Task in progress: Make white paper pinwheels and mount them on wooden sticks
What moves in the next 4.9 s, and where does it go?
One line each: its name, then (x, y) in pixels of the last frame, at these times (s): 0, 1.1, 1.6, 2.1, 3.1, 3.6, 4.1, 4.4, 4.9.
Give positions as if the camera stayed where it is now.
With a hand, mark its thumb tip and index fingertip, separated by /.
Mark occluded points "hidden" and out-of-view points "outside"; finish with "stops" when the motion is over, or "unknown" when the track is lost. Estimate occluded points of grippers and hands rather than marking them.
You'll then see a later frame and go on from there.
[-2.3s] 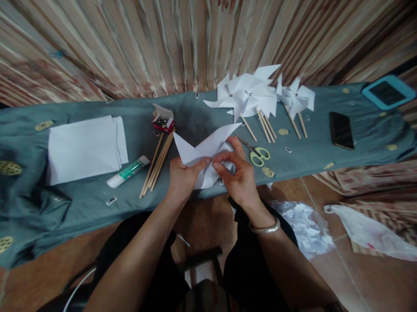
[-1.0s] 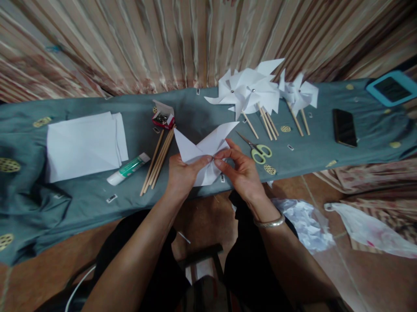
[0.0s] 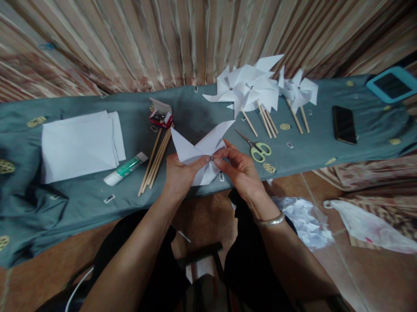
white paper pinwheel: (205, 153) (203, 155) (201, 156) (199, 160) (200, 163) (203, 164) (204, 167) (203, 167) (202, 169)
small metal thumbtack: (212, 158) (211, 160) (209, 161) (206, 164) (206, 166) (206, 168) (208, 170) (206, 170) (205, 170)
left hand: (213, 157)/(203, 152) (214, 161)/(204, 154) (209, 162)/(201, 156) (209, 165)/(199, 158) (208, 166)/(200, 158) (209, 168)/(201, 160) (209, 171)/(200, 164) (207, 172)/(200, 164) (205, 171)/(199, 163)
right hand: (213, 160)/(214, 160) (212, 160)/(213, 160) (209, 161)/(211, 163) (209, 165)/(209, 166) (208, 166)/(212, 161) (208, 169)/(215, 145) (208, 170)/(212, 155) (207, 170)/(212, 160) (205, 170)/(210, 171)

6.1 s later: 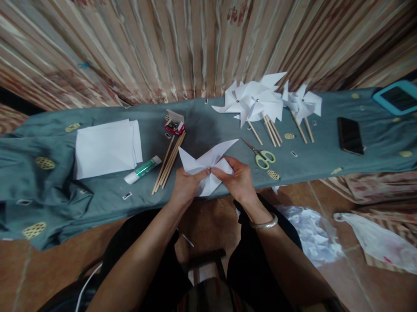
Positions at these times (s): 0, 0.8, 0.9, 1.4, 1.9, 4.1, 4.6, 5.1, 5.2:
white paper pinwheel: (208, 167) (203, 155) (201, 154) (199, 147) (202, 145) (214, 152) (214, 153) (211, 154) (210, 154)
small metal thumbtack: (210, 169) (206, 158) (205, 157) (203, 150) (207, 150) (220, 154) (218, 157) stops
left hand: (213, 170)/(207, 165) (211, 160)/(205, 154) (209, 158)/(203, 153) (205, 150)/(200, 147) (206, 148)/(201, 146) (217, 153)/(218, 148) (216, 157)/(217, 151) (215, 159)/(211, 151) (215, 159)/(211, 152)
right hand: (210, 168)/(215, 168) (212, 160)/(205, 154) (211, 159)/(203, 155) (208, 152)/(204, 153) (209, 151)/(210, 153) (220, 155)/(220, 157) (216, 156)/(219, 159) stops

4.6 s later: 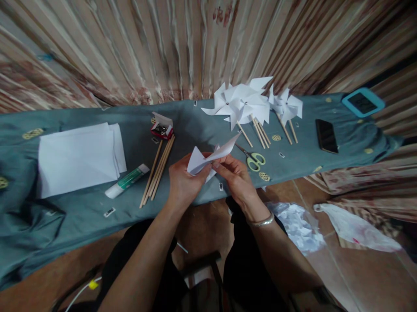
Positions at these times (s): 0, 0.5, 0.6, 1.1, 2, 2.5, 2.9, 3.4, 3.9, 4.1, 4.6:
white paper pinwheel: (208, 159) (204, 160) (204, 161) (203, 160) (196, 159) (200, 160) (199, 162) (210, 170) stops
left hand: (210, 164)/(210, 158) (209, 166)/(204, 157) (209, 166)/(204, 158) (207, 166)/(201, 162) (200, 163)/(193, 157) (204, 165)/(195, 158) (205, 165)/(196, 159) (211, 176)/(205, 171) (215, 176)/(207, 171) (215, 175)/(197, 149) (209, 175)/(206, 171)
right hand: (211, 164)/(213, 166) (210, 164)/(211, 166) (210, 164)/(211, 166) (209, 165)/(211, 167) (216, 162)/(216, 162) (210, 166)/(212, 169) (220, 159)/(227, 156) (214, 175)/(214, 162) (213, 172)/(214, 164) stops

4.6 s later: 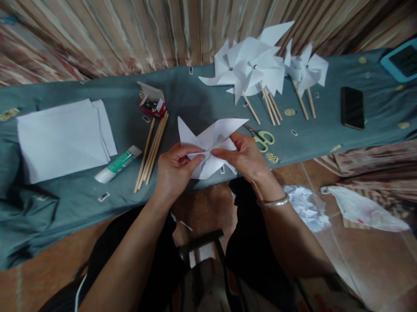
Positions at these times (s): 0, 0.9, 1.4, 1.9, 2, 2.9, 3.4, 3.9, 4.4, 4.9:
white paper pinwheel: (209, 149) (206, 151) (206, 149) (204, 152) (204, 152) (198, 147) (169, 137) (171, 138) (174, 140) (179, 140)
small metal thumbtack: hidden hidden hidden hidden hidden hidden (225, 149) (226, 148) (227, 147) (235, 146)
left hand: (205, 157)/(203, 152) (204, 155)/(200, 154) (208, 152)/(187, 127) (206, 157)/(199, 155) (205, 157)/(198, 155) (201, 149)/(194, 147) (175, 140)/(168, 139) (174, 141)/(165, 139) (178, 144)/(170, 143) (180, 143)/(174, 140)
right hand: (209, 152)/(212, 143) (206, 155)/(211, 147) (207, 151)/(212, 143) (206, 155)/(211, 145) (205, 156)/(211, 145) (215, 146)/(217, 142) (238, 143)/(234, 142) (228, 152)/(222, 150) (233, 150)/(224, 149) (237, 146)/(233, 145)

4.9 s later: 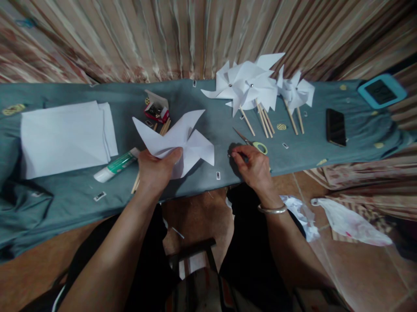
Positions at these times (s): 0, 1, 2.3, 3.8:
white paper pinwheel: (180, 146) (197, 149) (198, 153) (196, 154)
small metal thumbtack: (231, 154) (209, 155) (204, 157) (204, 156)
left hand: (181, 148)/(176, 145) (201, 154)/(198, 154) (203, 158)/(198, 155) (201, 158)/(197, 158)
right hand: (233, 154)/(229, 153) (211, 157)/(210, 157) (205, 160)/(207, 158) (204, 158)/(206, 158)

